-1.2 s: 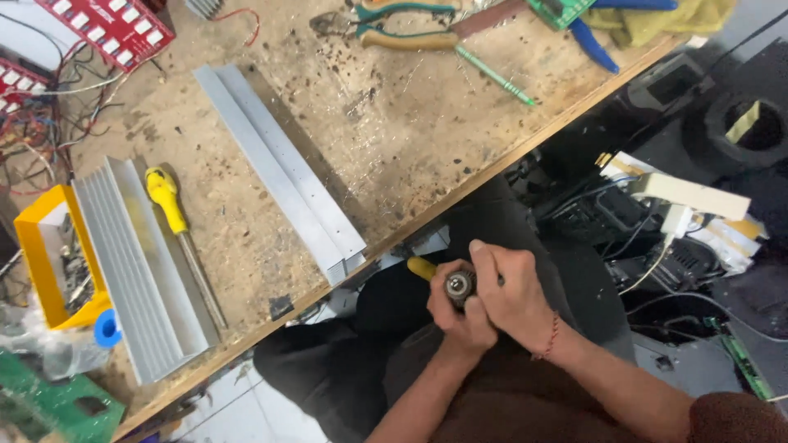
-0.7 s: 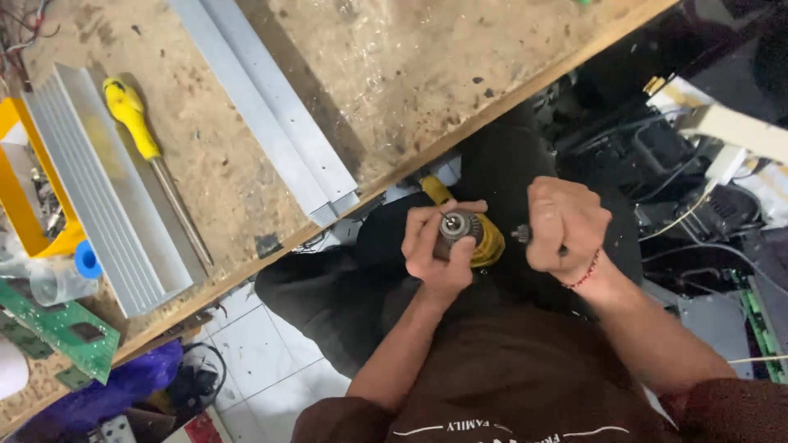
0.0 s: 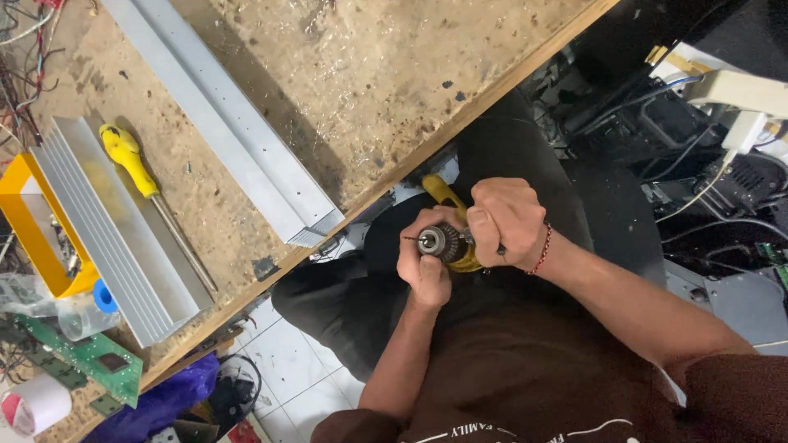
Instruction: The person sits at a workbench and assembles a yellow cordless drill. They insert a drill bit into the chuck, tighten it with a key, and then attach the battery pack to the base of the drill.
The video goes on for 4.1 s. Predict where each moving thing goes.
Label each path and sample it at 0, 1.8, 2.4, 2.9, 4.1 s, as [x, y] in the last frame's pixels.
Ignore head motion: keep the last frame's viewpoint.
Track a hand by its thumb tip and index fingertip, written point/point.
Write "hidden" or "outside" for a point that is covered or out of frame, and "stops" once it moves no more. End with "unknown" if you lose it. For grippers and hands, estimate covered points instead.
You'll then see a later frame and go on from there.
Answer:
yellow power drill: [447, 239] [428, 245] [418, 250] [425, 261] [436, 237]
chuck key with blue tape: [492, 242] hidden hidden [472, 257] [501, 238]
left hand: [419, 256]/[444, 214] [422, 238]/[449, 246] [420, 254]/[438, 251] [449, 269]/[431, 239] [451, 244]/[461, 221]
right hand: [482, 201]/[487, 234] [410, 278]/[440, 268] [432, 227]/[445, 261] [480, 233]/[483, 256] [498, 217]/[491, 232]

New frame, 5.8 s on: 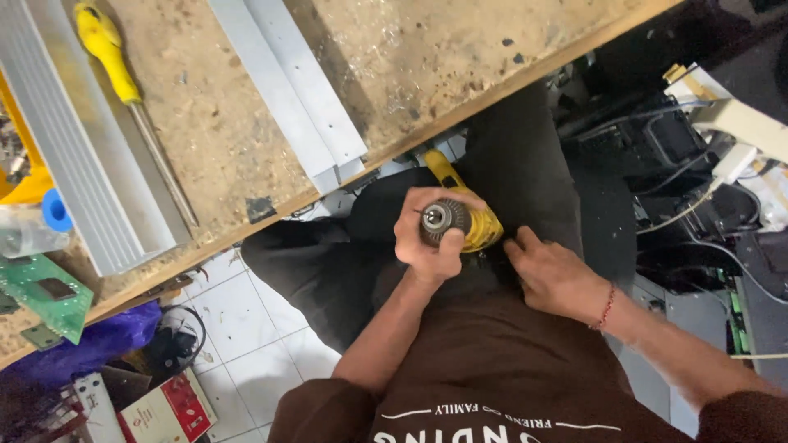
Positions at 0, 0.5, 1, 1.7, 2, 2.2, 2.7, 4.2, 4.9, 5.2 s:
yellow power drill: [458, 219] [477, 213] [470, 210] [454, 212] [467, 210] [462, 208] [457, 208] [455, 236] [443, 217] [441, 231]
chuck key with blue tape: hidden [583, 225] [530, 199] [497, 214] [513, 194] [495, 215] [490, 211] [484, 281] [501, 277] [543, 121]
left hand: [466, 231]/[448, 194] [471, 236]/[459, 179] [482, 232]/[464, 177] [492, 217]/[477, 186] [469, 219]/[440, 175] [456, 223]/[442, 176] [458, 228]/[459, 177] [463, 236]/[451, 243] [435, 213]/[462, 201] [478, 226]/[446, 203]
right hand: [524, 271]/[514, 258] [569, 237]/[577, 220] [516, 209]/[516, 173] [487, 237]/[485, 199] [514, 182]/[495, 170] [493, 209]/[472, 196] [493, 217]/[479, 220] [438, 251]/[464, 238] [533, 252]/[512, 242] [682, 123]/[632, 132]

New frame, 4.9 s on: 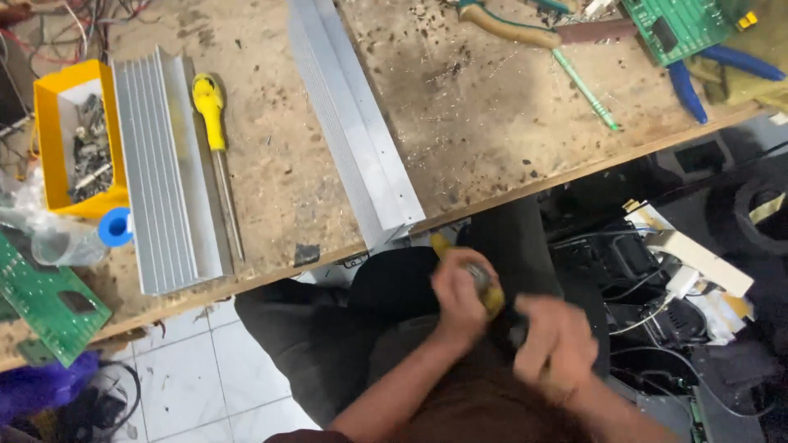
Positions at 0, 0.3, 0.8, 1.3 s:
yellow power drill: [475, 281] [471, 293] [488, 318] [572, 313]
chuck key with blue tape: [522, 336] [557, 218] [610, 41] [615, 54]
left hand: [472, 275]/[490, 270] [502, 292]/[479, 269] [503, 316]/[489, 304] [607, 310]/[585, 278]
right hand: [547, 318]/[529, 309] [652, 233]/[616, 236] [602, 38]/[615, 42] [640, 119]/[614, 95]

